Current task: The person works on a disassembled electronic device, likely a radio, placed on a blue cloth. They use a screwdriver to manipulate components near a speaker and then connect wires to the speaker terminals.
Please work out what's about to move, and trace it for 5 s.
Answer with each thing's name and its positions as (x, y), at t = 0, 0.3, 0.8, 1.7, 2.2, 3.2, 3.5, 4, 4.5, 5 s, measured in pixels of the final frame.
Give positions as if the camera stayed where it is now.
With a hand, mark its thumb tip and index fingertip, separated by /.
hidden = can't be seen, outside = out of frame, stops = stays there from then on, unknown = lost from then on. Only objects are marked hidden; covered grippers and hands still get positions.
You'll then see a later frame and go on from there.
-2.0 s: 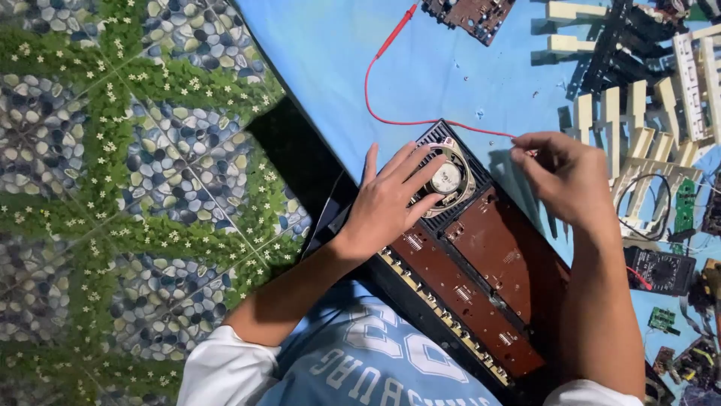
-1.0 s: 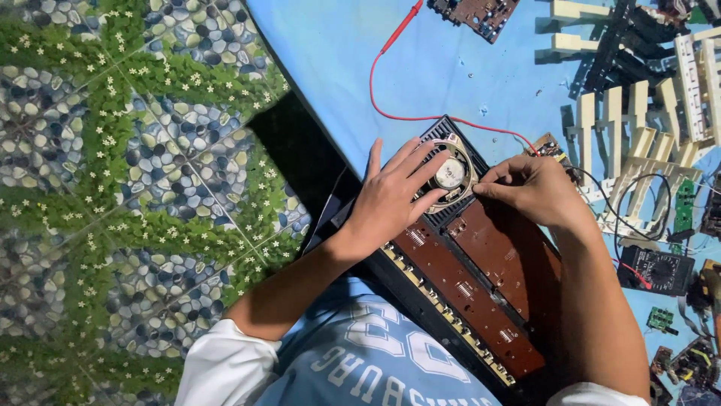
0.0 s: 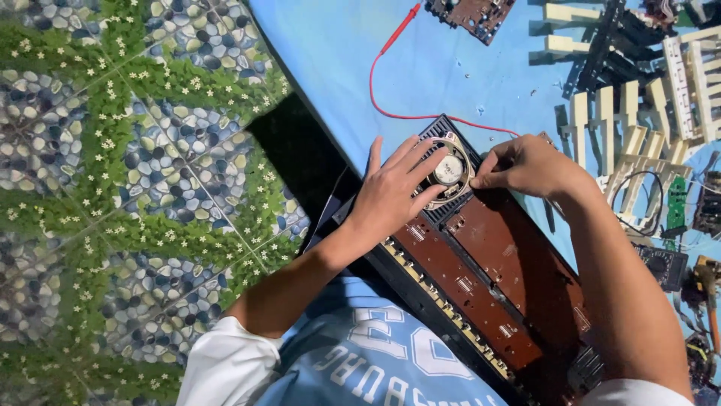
slim screwdriver with a clear handle and metal cap: hidden hidden (540, 205) (516, 186) (512, 187) (512, 185) (502, 182) (495, 180) stops
right hand: (474, 187)/(483, 185) (483, 188)/(485, 184) (557, 198)/(537, 174) (533, 194)/(526, 182) (530, 198)/(527, 181) (525, 181)/(533, 178) (511, 178)/(519, 175) (508, 199)/(505, 175) (491, 191)/(505, 179) (506, 196)/(507, 178)

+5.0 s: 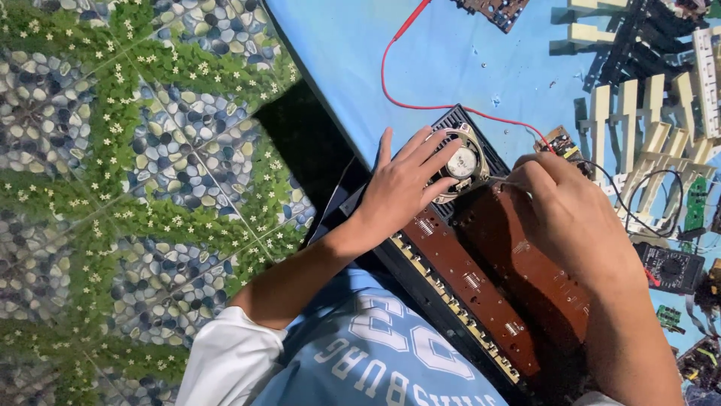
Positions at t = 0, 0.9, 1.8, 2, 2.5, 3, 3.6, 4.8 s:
slim screwdriver with a clear handle and metal cap: (505, 180) (509, 180) (505, 179) (506, 179) (507, 179) (633, 158) (521, 124) (548, 120)
left hand: (451, 184)/(458, 141) (453, 184)/(457, 141) (451, 185)/(456, 141) (450, 184)/(457, 142) (451, 184)/(456, 142) (429, 203)/(442, 139) (409, 227)/(397, 178) (402, 230)/(398, 186)
right hand: (519, 197)/(521, 178) (518, 186)/(534, 180) (516, 187)/(525, 181) (523, 194)/(526, 184) (507, 189)/(522, 188) (640, 134)/(644, 142) (513, 131)/(516, 122) (539, 133)/(539, 115)

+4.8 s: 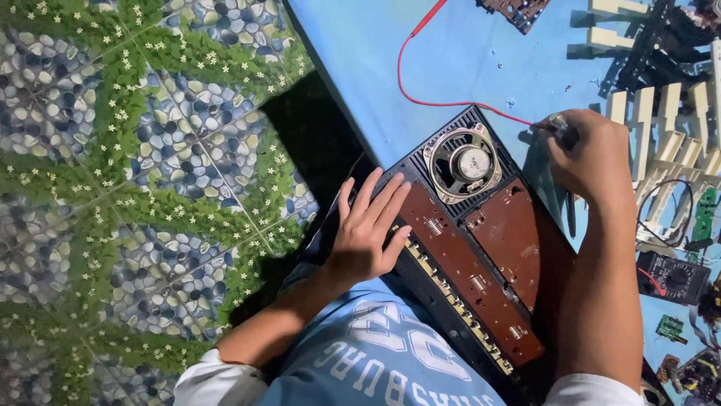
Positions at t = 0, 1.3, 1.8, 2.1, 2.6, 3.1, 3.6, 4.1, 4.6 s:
slim screwdriver with a clear handle and metal cap: (559, 127) (455, 146) (431, 152) (441, 135) (444, 127) (433, 150) (431, 155) (435, 150) (438, 146)
left hand: (408, 230)/(407, 186) (410, 224)/(410, 184) (410, 224)/(409, 184) (400, 197)/(403, 170) (412, 178)/(423, 151) (414, 179)/(418, 166) (414, 177)/(414, 175) (413, 177)/(417, 169) (415, 177)/(420, 166)
right hand: (549, 140)/(549, 122) (464, 152)/(456, 138) (442, 161)/(441, 150) (439, 157)/(445, 134) (439, 149)/(445, 130) (439, 158)/(441, 144) (442, 157)/(446, 152) (440, 160)/(442, 142) (428, 161)/(440, 141)

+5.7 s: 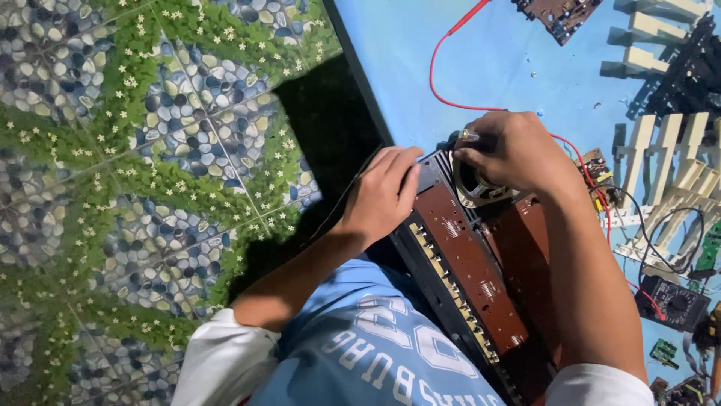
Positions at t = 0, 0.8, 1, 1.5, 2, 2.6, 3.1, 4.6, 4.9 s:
slim screwdriver with a clear handle and metal cap: (469, 138) (470, 125) (469, 126) (471, 128) (464, 135) (465, 132) (469, 119) (483, 103) (551, 100)
left hand: (417, 168)/(422, 151) (401, 179)/(418, 167) (404, 186)/(428, 159) (406, 189)/(442, 155) (413, 189)/(443, 157) (412, 182)/(434, 151) (406, 174)/(422, 152) (406, 166)/(447, 138) (406, 168)/(438, 142)
right hand: (470, 158)/(469, 139) (462, 151)/(467, 136) (465, 153)/(466, 139) (467, 150)/(462, 139) (469, 151)/(462, 135) (465, 148)/(463, 134) (469, 145)/(472, 128) (470, 124)/(485, 105) (544, 91)/(536, 87)

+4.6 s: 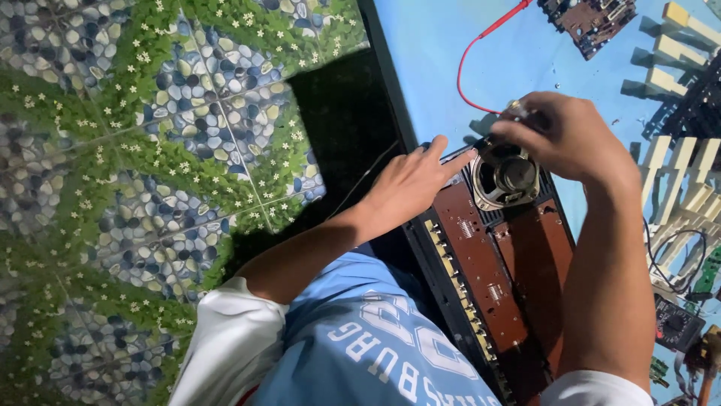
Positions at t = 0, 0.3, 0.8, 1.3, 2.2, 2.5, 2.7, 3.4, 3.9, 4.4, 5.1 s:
slim screwdriver with a clear handle and metal cap: (514, 114) (590, 117) (540, 140) (532, 142) (527, 145) (526, 146) (526, 144) (515, 139) (494, 140) (502, 135) (508, 133)
left hand: (427, 168)/(471, 145) (427, 171)/(462, 148) (426, 173)/(463, 144) (428, 172)/(464, 147) (429, 172)/(462, 150) (428, 171)/(455, 154) (431, 171)/(456, 153) (439, 164)/(446, 134) (428, 167)/(440, 146) (427, 163)/(443, 144) (426, 159)/(442, 136)
right hand: (499, 133)/(514, 116) (584, 108)/(577, 103) (539, 137)/(554, 114) (530, 139)/(543, 116) (523, 141)/(536, 116) (523, 143)/(534, 118) (521, 142)/(535, 115) (518, 148)/(520, 113) (491, 147)/(498, 129) (486, 139)/(507, 122) (487, 125)/(517, 120)

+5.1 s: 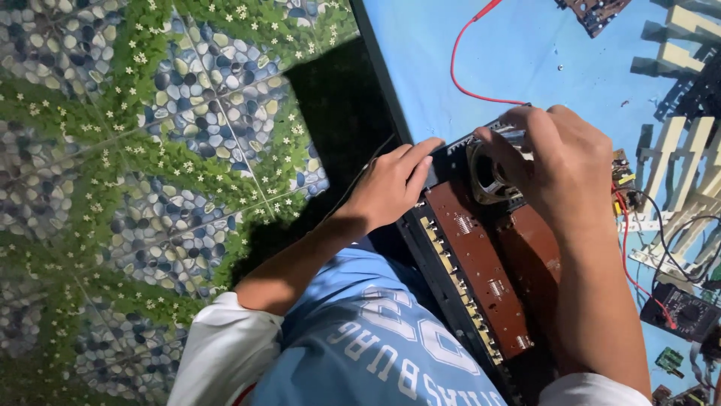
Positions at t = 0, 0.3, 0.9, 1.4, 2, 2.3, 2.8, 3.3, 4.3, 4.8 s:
slim screwdriver with a clear handle and metal cap: (505, 133) (513, 126) (526, 131) (525, 130) (541, 131) (547, 138) outside (601, 6) (522, 168) (495, 172)
left hand: (424, 163)/(439, 139) (428, 159)/(441, 138) (427, 151)/(437, 137) (422, 136)/(434, 125) (426, 131)/(443, 119) (423, 136)/(439, 122) (420, 142)/(452, 124) (416, 139)/(450, 124) (413, 138)/(446, 121) (408, 138)/(443, 122)
right hand: (483, 126)/(512, 120) (493, 125)/(510, 83) (505, 127)/(540, 54) (503, 126)/(550, 35) (516, 112)/(540, 53) (528, 108)/(544, 61) outside (595, 29)/(607, 9) (513, 194)/(512, 171) (484, 188)/(482, 161)

